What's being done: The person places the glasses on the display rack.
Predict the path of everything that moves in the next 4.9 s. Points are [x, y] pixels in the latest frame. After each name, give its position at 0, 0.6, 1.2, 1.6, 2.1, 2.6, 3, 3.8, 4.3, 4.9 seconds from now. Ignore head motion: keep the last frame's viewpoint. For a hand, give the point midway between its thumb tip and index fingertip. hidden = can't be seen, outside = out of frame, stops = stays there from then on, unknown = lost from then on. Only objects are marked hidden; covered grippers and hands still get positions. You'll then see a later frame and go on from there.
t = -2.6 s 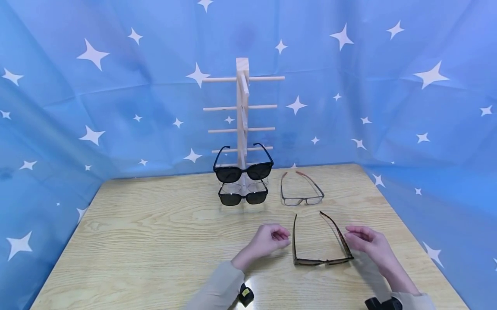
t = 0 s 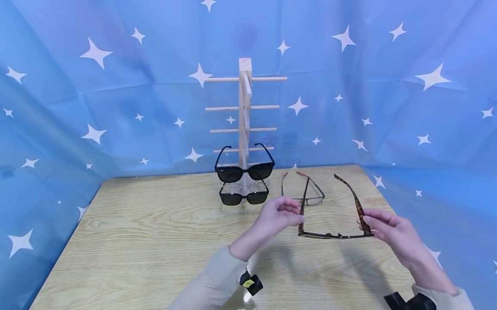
tortoiseshell sunglasses: [335, 236] [325, 216] [293, 196] [273, 184] [256, 169] [249, 152] [246, 147] stops
left hand: [309, 213] [296, 194] [262, 177] [241, 168] [227, 154] [219, 140] [217, 136] [218, 138] [219, 139] [216, 149]
right hand: [369, 216] [360, 192] [325, 169] [304, 158] [290, 145] [280, 134] [277, 131] [276, 132] [278, 133] [284, 137]

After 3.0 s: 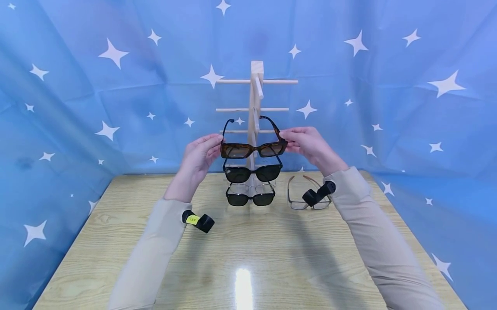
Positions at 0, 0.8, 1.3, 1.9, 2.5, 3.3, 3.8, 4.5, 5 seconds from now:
left hand: [227, 137] [228, 139] [229, 139] [225, 149] [226, 160] [240, 182] [261, 196] [299, 218] [303, 216]
right hand: [286, 133] [285, 134] [286, 135] [293, 139] [310, 155] [324, 168] [331, 179] [341, 190] [342, 189]

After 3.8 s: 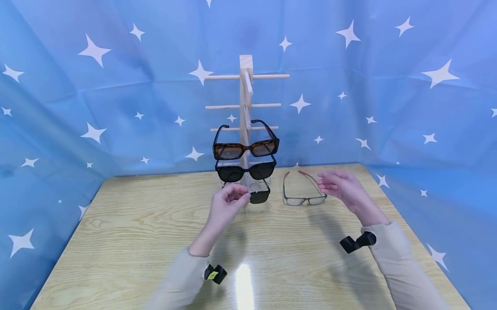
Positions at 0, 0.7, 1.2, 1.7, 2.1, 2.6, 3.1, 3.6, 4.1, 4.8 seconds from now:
thin-framed clear eyeglasses with orange tips: [306, 199] [306, 199] [306, 199] [306, 199] [306, 199] [307, 201] [319, 210] [332, 222] [346, 229] [362, 224]
left hand: [255, 195] [294, 215] [299, 213] [294, 203] [294, 200] [294, 200] [302, 206] [311, 214] [321, 215] [328, 207]
right hand: [326, 175] [336, 185] [337, 184] [336, 187] [332, 189] [333, 192] [344, 200] [361, 210] [376, 213] [394, 200]

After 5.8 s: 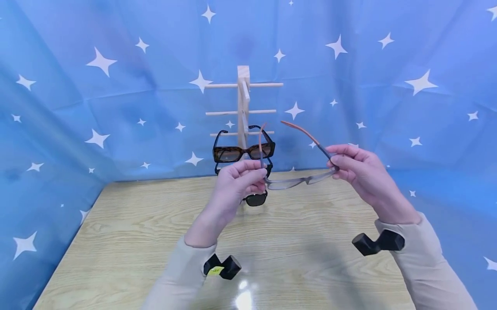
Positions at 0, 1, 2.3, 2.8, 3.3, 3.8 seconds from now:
thin-framed clear eyeglasses with orange tips: [304, 180] [260, 148] [251, 129] [244, 125] stops
left hand: [272, 170] [233, 140] [222, 123] [216, 118] stops
right hand: [336, 155] [295, 128] [284, 111] [278, 110] [276, 114] [277, 115]

